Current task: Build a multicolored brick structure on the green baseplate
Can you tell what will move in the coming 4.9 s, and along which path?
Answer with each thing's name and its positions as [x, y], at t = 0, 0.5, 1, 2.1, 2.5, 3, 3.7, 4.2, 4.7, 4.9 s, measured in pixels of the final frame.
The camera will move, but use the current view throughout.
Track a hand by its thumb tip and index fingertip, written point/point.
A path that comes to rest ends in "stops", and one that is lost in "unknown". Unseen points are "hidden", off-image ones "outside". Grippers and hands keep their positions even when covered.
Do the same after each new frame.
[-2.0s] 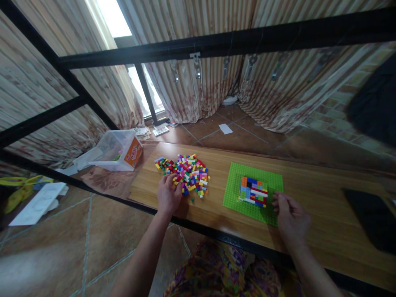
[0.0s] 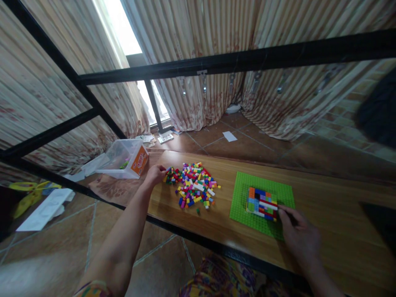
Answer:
long light blue brick: [164, 172] [166, 168] [216, 205] [225, 211] [219, 210] [220, 211] [220, 212] [220, 212] [222, 223] [222, 228]
left hand: [167, 172]/[167, 173] [168, 171]/[166, 170] [219, 214]/[215, 207] [225, 217]/[225, 214] [218, 216]/[219, 213] [219, 216]/[220, 213] [219, 217]/[221, 214] [219, 218]/[221, 215] [219, 228]/[224, 226] [217, 233]/[224, 231]
right hand: [281, 212]/[278, 209] [281, 211]/[277, 208] [244, 218]/[242, 209] [268, 204]/[263, 203] [258, 197]/[255, 198] [258, 199]/[254, 198] [259, 194]/[265, 188] [261, 194]/[263, 188] [219, 204]/[217, 206] [213, 204]/[214, 205]

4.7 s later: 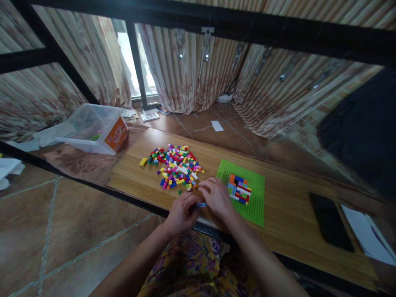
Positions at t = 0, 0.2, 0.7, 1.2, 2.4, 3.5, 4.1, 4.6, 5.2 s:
right hand: [201, 188]/[199, 189] [194, 187]/[195, 188] [219, 189]/[212, 186] [242, 184]/[235, 183] [239, 184]/[230, 182] [238, 184]/[234, 187] [239, 184]/[235, 186] [240, 184]/[238, 184] [239, 184]/[239, 184]

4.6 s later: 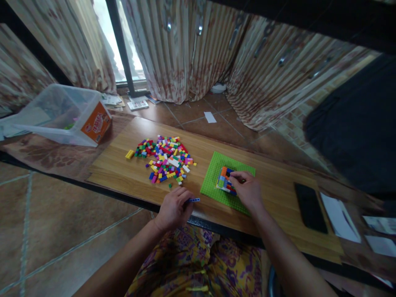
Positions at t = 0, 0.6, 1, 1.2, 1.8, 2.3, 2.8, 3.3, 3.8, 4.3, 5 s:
long light blue brick: [194, 200] [194, 200] [194, 199] [194, 199] [194, 201] [193, 202] [192, 186] [186, 179] [189, 180] [190, 178] [230, 196]
long white brick: hidden hidden hidden [187, 169] [187, 169] [186, 169] [205, 175] [242, 194] [240, 198] [195, 189] hidden
left hand: [191, 203]/[195, 203] [192, 202]/[195, 203] [192, 202]/[195, 203] [192, 202]/[195, 203] [190, 204]/[194, 205] [190, 206]/[194, 205] [190, 192]/[192, 190] [187, 184]/[189, 179] [188, 186]/[190, 180] [188, 182]/[189, 178] [220, 190]/[220, 192]
right hand: [231, 177]/[230, 176] [230, 176]/[230, 176] [231, 177]/[230, 175] [231, 177]/[230, 176] [218, 178]/[214, 178] [188, 171]/[185, 170] [208, 180]/[202, 174] [248, 198]/[240, 194] [245, 202]/[237, 198] [198, 192]/[195, 193] [238, 201]/[231, 193]

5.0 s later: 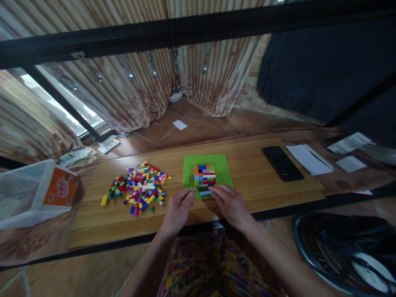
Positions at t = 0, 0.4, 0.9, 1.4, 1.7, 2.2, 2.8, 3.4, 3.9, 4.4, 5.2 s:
long light blue brick: [205, 193] [208, 178] stops
long white brick: hidden hidden hidden [177, 202] [177, 202] [177, 202] [177, 202] [165, 193] hidden hidden [167, 191]
long yellow brick: hidden hidden hidden hidden hidden hidden hidden hidden hidden [145, 199] [213, 182]
left hand: [194, 193]/[197, 194] [192, 183]/[193, 179] [193, 181]/[194, 176] [202, 179]/[203, 178] [203, 176]/[203, 178] [201, 176]/[203, 178] [163, 219]/[163, 208] [148, 218]/[140, 207] [147, 215]/[141, 205] [146, 212]/[141, 204] [170, 203]/[167, 193]
right hand: [212, 194]/[205, 190] [210, 180]/[206, 180] [212, 179]/[210, 179] [214, 177]/[215, 177] [213, 177]/[215, 177] [213, 178]/[215, 178] [194, 198]/[191, 197] [165, 194]/[162, 195] [152, 203]/[150, 201] [152, 199]/[152, 201] [218, 181]/[216, 183]

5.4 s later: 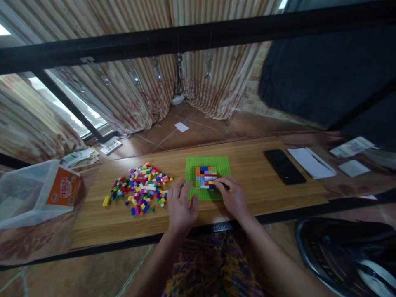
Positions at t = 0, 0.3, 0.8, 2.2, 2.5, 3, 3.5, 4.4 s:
left hand: [194, 195]/[193, 185] [205, 182]/[204, 173] [208, 179]/[203, 169] [202, 176]/[197, 169] [158, 199]/[156, 191] [136, 222]/[134, 214] [139, 217]/[138, 208] [139, 212]/[135, 209]
right hand: [216, 182]/[214, 184] [217, 180]/[216, 182] [216, 179]/[217, 182] [216, 178]/[217, 181] [215, 181]/[217, 180] [216, 190]/[220, 184] [219, 191]/[222, 184] [219, 188]/[221, 184]

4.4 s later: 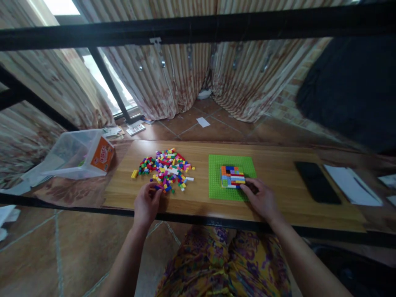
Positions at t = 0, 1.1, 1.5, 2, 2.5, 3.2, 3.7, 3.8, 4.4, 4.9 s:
small dark purple brick: [158, 188] [228, 198] [239, 182] [230, 177] [229, 179] hidden hidden hidden hidden hidden
left hand: [161, 189]/[158, 186] [227, 200]/[233, 190] [219, 194]/[222, 185] [217, 195]/[223, 187] stops
right hand: [241, 186]/[242, 182] [234, 198]/[228, 195] [241, 186]/[238, 185] [231, 179]/[230, 180] [231, 182]/[229, 180] [231, 182]/[228, 178] [231, 182]/[228, 177] [231, 183]/[228, 177] [231, 181]/[228, 175] [232, 186]/[227, 176]

